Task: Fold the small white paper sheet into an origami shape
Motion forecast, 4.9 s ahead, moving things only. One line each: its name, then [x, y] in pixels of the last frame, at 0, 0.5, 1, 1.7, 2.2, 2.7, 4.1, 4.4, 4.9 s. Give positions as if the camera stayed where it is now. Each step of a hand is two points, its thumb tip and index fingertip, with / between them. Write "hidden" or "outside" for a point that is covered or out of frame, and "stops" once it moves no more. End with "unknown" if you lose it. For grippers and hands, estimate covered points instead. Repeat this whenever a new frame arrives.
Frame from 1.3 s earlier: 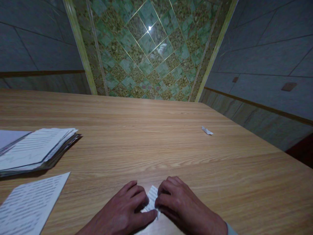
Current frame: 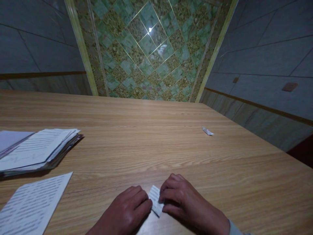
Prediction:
small folded white printed paper: [156, 200] [155, 201] [155, 199] [155, 199] [156, 198] [156, 198] [154, 199] [153, 194] [153, 193]
left hand: [152, 206]/[150, 214] [147, 205]/[147, 208] [147, 196]/[147, 201] [144, 194]/[144, 198] [147, 193]/[153, 194] [149, 200]/[156, 197] [150, 198]/[155, 181] [154, 195]/[150, 211] [151, 191]/[151, 204]
right hand: [158, 211]/[158, 209] [164, 198]/[164, 205] [167, 195]/[164, 200] [162, 193]/[163, 195] [164, 193]/[165, 195] [161, 195]/[160, 200] [164, 200]/[160, 194] [158, 192]/[159, 192] [156, 192]/[158, 198]

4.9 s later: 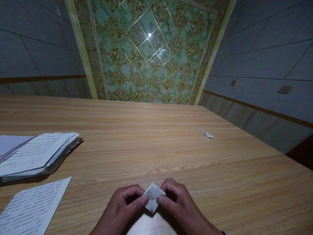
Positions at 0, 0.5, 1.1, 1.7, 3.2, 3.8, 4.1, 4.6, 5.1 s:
small folded white printed paper: [153, 197] [153, 204] [155, 203] [154, 205] [154, 199] [152, 196] [152, 194] [151, 198] [152, 205]
left hand: [151, 195]/[151, 209] [151, 204]/[154, 202] [151, 202]/[146, 204] [147, 209]/[148, 216] [147, 201]/[145, 204] [148, 201]/[150, 203] [148, 197]/[148, 203] [149, 200]/[148, 203] [149, 199]/[144, 208]
right hand: [155, 196]/[158, 203] [155, 200]/[160, 212] [153, 212]/[158, 208] [160, 204]/[157, 208] [166, 200]/[159, 200] [153, 199]/[155, 203] [154, 193]/[157, 203] [151, 200]/[158, 206] [154, 207]/[156, 209]

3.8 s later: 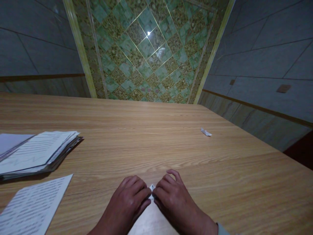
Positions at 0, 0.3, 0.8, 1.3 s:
small folded white printed paper: [152, 193] [151, 191] [151, 194] [152, 200]
left hand: [148, 197]/[150, 200] [148, 193]/[148, 199] [149, 196]/[148, 199] [149, 195]/[145, 204]
right hand: [153, 195]/[154, 199] [154, 190]/[156, 199] [151, 195]/[158, 202] [154, 202]/[156, 204]

